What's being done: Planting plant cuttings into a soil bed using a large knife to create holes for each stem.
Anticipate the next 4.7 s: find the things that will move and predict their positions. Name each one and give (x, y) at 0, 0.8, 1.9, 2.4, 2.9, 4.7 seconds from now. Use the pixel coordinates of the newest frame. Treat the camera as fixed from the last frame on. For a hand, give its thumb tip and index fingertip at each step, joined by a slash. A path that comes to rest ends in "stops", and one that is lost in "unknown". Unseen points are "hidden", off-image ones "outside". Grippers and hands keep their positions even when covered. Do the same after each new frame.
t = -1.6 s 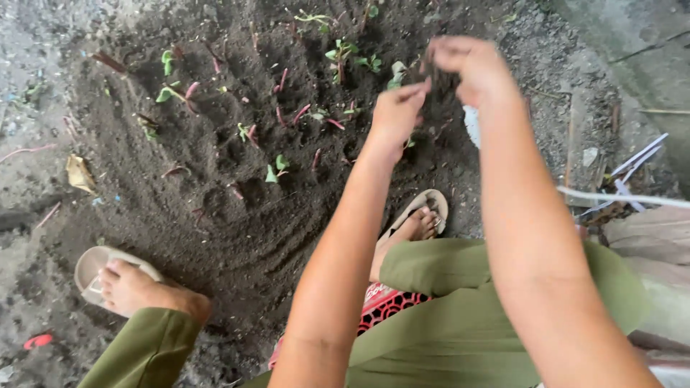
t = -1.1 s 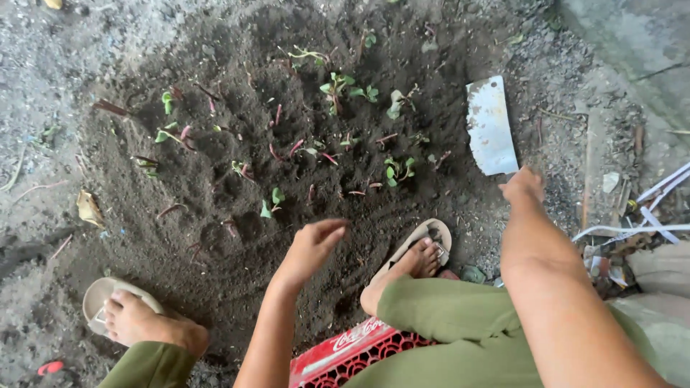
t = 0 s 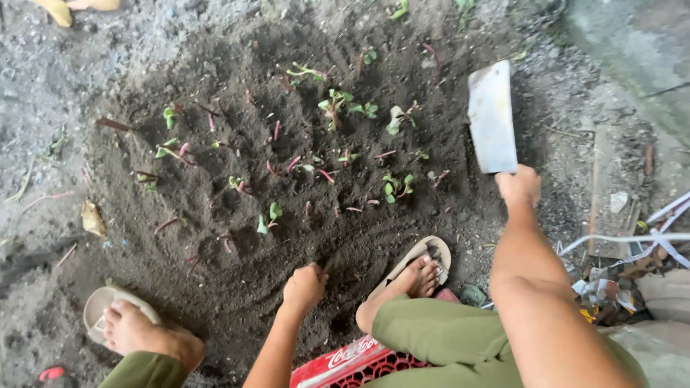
cleaver with black handle: (495, 142) outside (374, 20) (249, 56) (157, 67) (256, 6)
left hand: (327, 278)/(318, 276) (309, 301)/(297, 283) (309, 298)/(298, 285) (313, 297)/(301, 282) (310, 295)/(301, 279) (308, 294)/(301, 287)
right hand: (502, 180)/(507, 175) (499, 19)/(492, 0) (397, 22)/(384, 29) (257, 34)/(269, 42) (173, 51)/(161, 54) (294, 3)/outside

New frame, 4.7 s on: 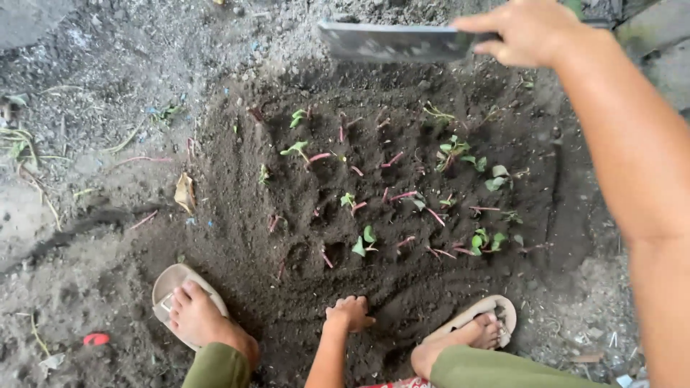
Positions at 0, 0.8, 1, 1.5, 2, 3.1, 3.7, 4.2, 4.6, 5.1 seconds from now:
cleaver with black handle: (433, 43) (523, 67) (533, 45) (565, 73) (588, 91) (560, 239) (599, 241) (645, 201) (554, 202) (205, 236)
left hand: (375, 318)/(362, 307) (375, 317)/(365, 310) (373, 318)/(362, 309) (374, 319)/(362, 311) (375, 320)/(362, 310) (356, 294)/(347, 294) (378, 295)/(367, 299) (338, 302)/(331, 298) (272, 300)/(264, 290) (177, 256)/(159, 250)
right hand: (483, 54)/(456, 39) (558, 59)/(525, 56) (587, 57)/(553, 44) (611, 84)/(579, 65) (638, 104)/(608, 76) (554, 274)/(570, 263) (594, 272)/(592, 285) (622, 245)/(627, 254) (530, 258)/(532, 206) (224, 301)/(218, 251)

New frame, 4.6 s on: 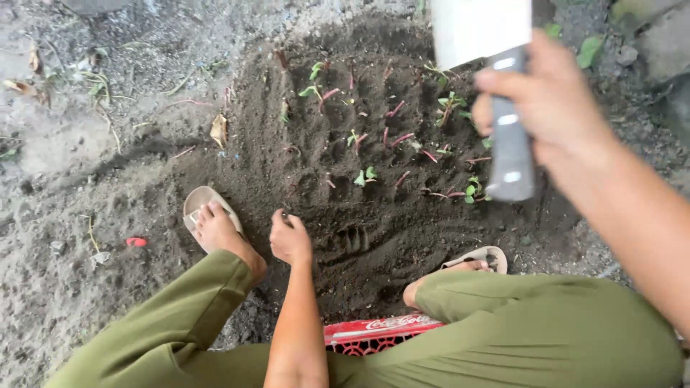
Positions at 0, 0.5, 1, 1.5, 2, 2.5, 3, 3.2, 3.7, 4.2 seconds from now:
cleaver with black handle: (491, 30) (242, 127) (274, 135) (274, 166) (282, 172) (357, 216) (380, 232) (383, 229) (417, 233) (471, 231)
left hand: (288, 218)/(282, 211) (215, 170)/(202, 163) (237, 178)/(232, 171) (235, 176)/(229, 168) (249, 174)/(227, 161) (227, 173)/(209, 161) (230, 166)/(212, 153) (232, 164)/(214, 151) (238, 154)/(223, 140) (243, 149)/(234, 132)
right hand: (475, 78)/(480, 46) (251, 186)/(251, 140) (268, 177)/(263, 152) (275, 213)/(266, 202) (294, 220)/(283, 205) (387, 231)/(373, 215) (409, 239)/(404, 229) (410, 238)/(410, 231) (450, 227)/(451, 221) (507, 240)/(505, 235)

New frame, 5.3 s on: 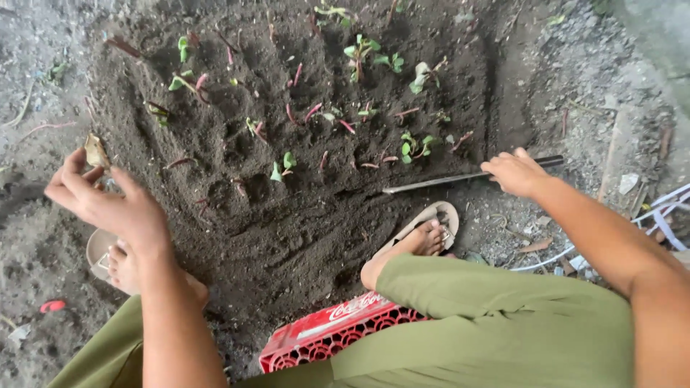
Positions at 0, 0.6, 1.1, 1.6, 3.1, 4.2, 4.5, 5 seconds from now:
cleaver with black handle: (460, 178) (487, 170) (487, 170) (580, 114) (531, 117) (523, 69) (545, 69) (540, 41)
left hand: (104, 173)/(86, 153) (105, 168)/(87, 148) (102, 172)/(80, 150) (107, 167)/(90, 146) (130, 169)/(104, 146) (112, 163)/(95, 148) (125, 162)/(105, 147) (125, 166)/(106, 152)
right hand: (505, 178)/(490, 185) (531, 163)/(517, 172) (543, 165)/(518, 174) (563, 159)/(564, 153) (530, 147)/(529, 166) (532, 88)/(535, 107) (546, 102)/(546, 118) (535, 80)/(530, 96)

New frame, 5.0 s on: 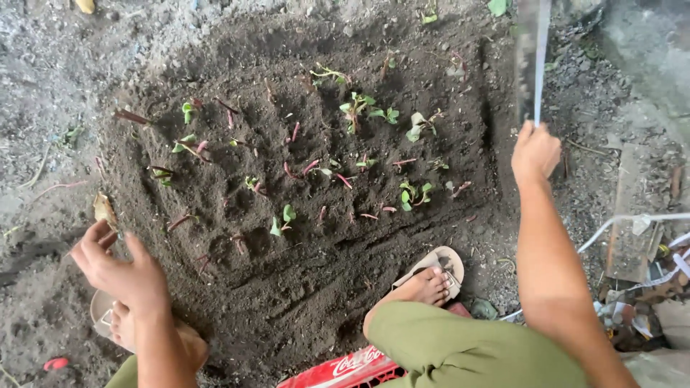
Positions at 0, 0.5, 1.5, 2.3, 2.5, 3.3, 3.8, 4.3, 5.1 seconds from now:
cleaver with black handle: (532, 86) (508, 101) (518, 170) stops
left hand: (121, 235)/(103, 224) (114, 236)/(94, 225) (214, 214)/(207, 216) (164, 198)/(194, 158) (142, 185)/(185, 160) (286, 128)/(289, 130) (287, 138)/(288, 136) (267, 119)/(275, 117) (253, 184)/(247, 169)
right hand: (529, 123)/(526, 138) (519, 124)/(523, 139) (526, 109)/(514, 116) (188, 200)/(180, 174) (292, 165)/(284, 162) (310, 133)/(299, 113) (316, 137)/(305, 131) (318, 106)/(310, 114) (273, 164)/(263, 154)

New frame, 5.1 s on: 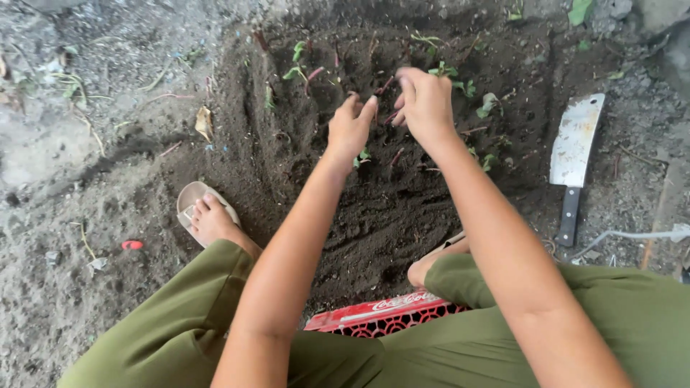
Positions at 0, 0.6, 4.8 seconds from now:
left hand: (374, 99)/(358, 96) (323, 109)/(304, 110) (225, 226)/(207, 197)
right hand: (404, 79)/(393, 72) (409, 83)/(408, 88) unknown

